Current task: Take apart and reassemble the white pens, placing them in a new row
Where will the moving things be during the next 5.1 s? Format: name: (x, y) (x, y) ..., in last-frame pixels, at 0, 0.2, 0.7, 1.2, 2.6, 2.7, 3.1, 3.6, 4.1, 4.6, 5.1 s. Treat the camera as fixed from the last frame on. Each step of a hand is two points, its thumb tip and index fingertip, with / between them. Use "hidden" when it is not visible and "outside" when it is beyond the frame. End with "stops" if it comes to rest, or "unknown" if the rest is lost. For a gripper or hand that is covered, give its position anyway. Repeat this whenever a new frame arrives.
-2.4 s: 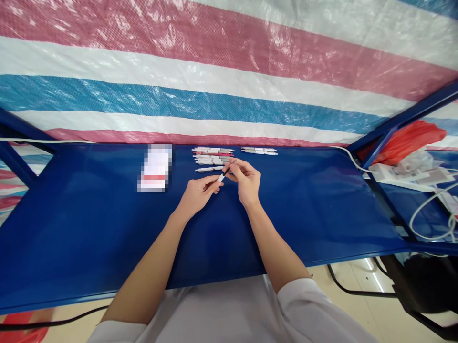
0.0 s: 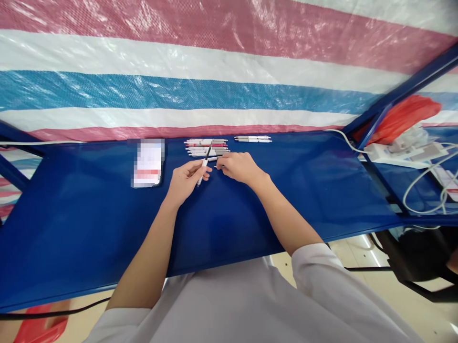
white pen: (204, 166) (202, 165) (199, 164) (200, 164) (206, 175) (206, 175) (207, 175) (210, 174) (212, 173) (213, 172) (216, 175)
gray pen grip section: (218, 168) (217, 169) (224, 157) (220, 158) (232, 146) (232, 146) (231, 147) (221, 158) (220, 162) (220, 163) (223, 165)
left hand: (208, 166)/(208, 163) (207, 167)/(207, 163) (203, 166)/(204, 163) (204, 167)/(204, 163) (208, 178)/(211, 177) (209, 178)/(211, 177) (210, 178)/(212, 178) (213, 178)/(215, 179) (214, 178)/(217, 177) (215, 177)/(217, 174) (217, 179)/(221, 181)
right hand: (225, 166)/(219, 169) (223, 169)/(212, 166) (222, 156)/(224, 149) (220, 156)/(221, 151) (236, 140)/(240, 138) (235, 141)/(239, 139) (234, 143)/(238, 140) (223, 154)/(225, 146) (220, 158)/(224, 156) (220, 158)/(227, 159) (224, 156)/(223, 158)

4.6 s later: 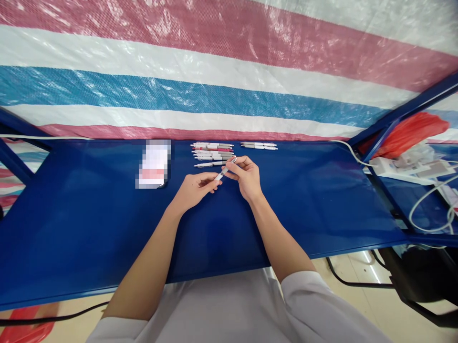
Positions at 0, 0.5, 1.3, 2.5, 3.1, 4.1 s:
left hand: (221, 182)/(223, 179) (223, 184)/(226, 186) (224, 182)/(228, 185) (223, 183)/(225, 183) (224, 182)/(227, 188) (227, 177)/(230, 182)
right hand: (228, 163)/(235, 164) (232, 162)/(231, 163) (233, 162)/(234, 163) (234, 161)/(239, 165) (234, 162)/(234, 160) (239, 158)/(239, 156)

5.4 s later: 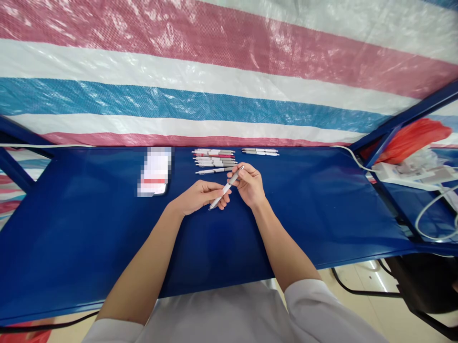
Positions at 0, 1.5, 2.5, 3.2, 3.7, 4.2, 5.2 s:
left hand: (228, 192)/(230, 198) (227, 186)/(228, 189) (230, 188)/(232, 190) (229, 189)/(231, 191) (230, 191)/(235, 194) (229, 190)/(231, 193) (228, 188)/(229, 197)
right hand: (239, 171)/(237, 167) (238, 165)/(244, 168) (241, 165)/(247, 169) (240, 168)/(245, 171) (247, 169)/(246, 167) (242, 169)/(245, 170) (240, 168)/(241, 168)

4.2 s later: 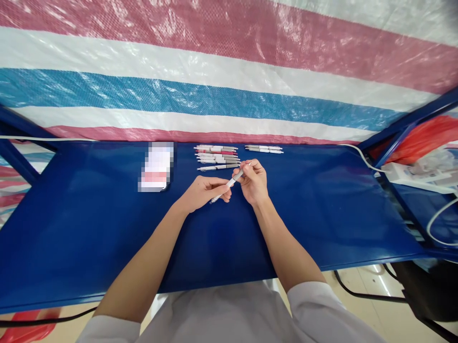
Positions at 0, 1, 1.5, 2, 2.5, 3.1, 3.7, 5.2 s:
white pen: (230, 183) (231, 180) (228, 178) (229, 176) (227, 171) (207, 159) (212, 167) (249, 169)
gray pen grip section: (239, 174) (239, 173) (237, 170) (237, 170) (236, 162) (187, 152) (192, 170) (236, 170)
left hand: (230, 187)/(233, 190) (230, 185)/(231, 194) (228, 181)/(230, 188) (228, 181)/(230, 183) (227, 175)/(227, 170) (213, 157)/(209, 163) (204, 164)/(210, 165) (225, 198)/(226, 180)
right hand: (244, 165)/(248, 167) (243, 164)/(244, 164) (242, 163)/(241, 159) (241, 163)/(242, 161) (243, 159)/(242, 154) (226, 174)/(228, 165) (239, 161)/(238, 160) (275, 163)/(271, 169)

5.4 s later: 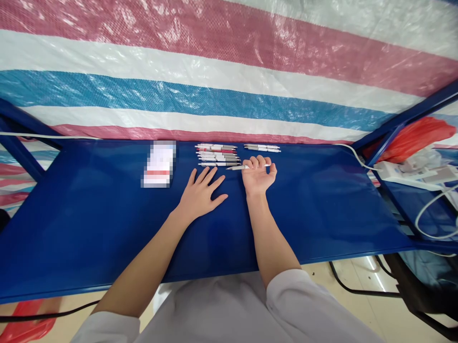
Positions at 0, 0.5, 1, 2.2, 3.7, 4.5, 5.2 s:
white pen: (248, 167) (248, 168) (248, 169) (247, 170) (246, 171) (244, 173) (239, 175)
right hand: (272, 162)/(269, 166) (272, 163)/(268, 170) (273, 163)/(268, 170) (273, 163)/(267, 172) (278, 164)/(266, 172) (273, 158)/(260, 171) (232, 184)/(223, 180)

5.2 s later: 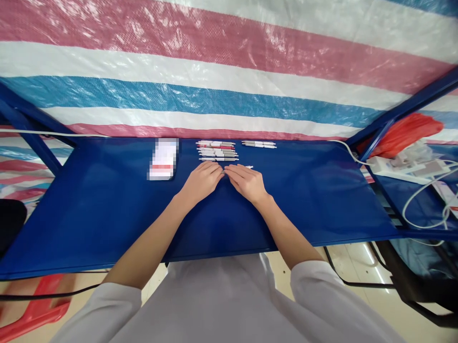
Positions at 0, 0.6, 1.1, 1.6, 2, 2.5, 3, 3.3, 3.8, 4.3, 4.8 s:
white pen: (235, 168) (252, 155) (255, 149) (255, 145) (254, 146) (261, 148) stops
gray pen grip section: (237, 161) (244, 156) (249, 149) stops
left hand: (224, 174)/(226, 173) (225, 180)/(225, 169) (228, 179)/(228, 169) (228, 179)/(226, 169) (228, 179)/(227, 169) (224, 181)/(223, 170) (216, 181)/(216, 170) (216, 183)/(216, 172) (217, 163)/(221, 159) (215, 163)/(222, 162) (219, 168)/(220, 163)
right hand: (229, 176)/(221, 173) (254, 157)/(247, 157) (259, 150)/(254, 150) (257, 147)/(253, 148) (257, 146)/(252, 147) (247, 154)/(242, 152) (227, 180)/(222, 173) (226, 182)/(222, 172) (228, 179)/(224, 171) (230, 178)/(226, 170) (234, 162)/(232, 159)

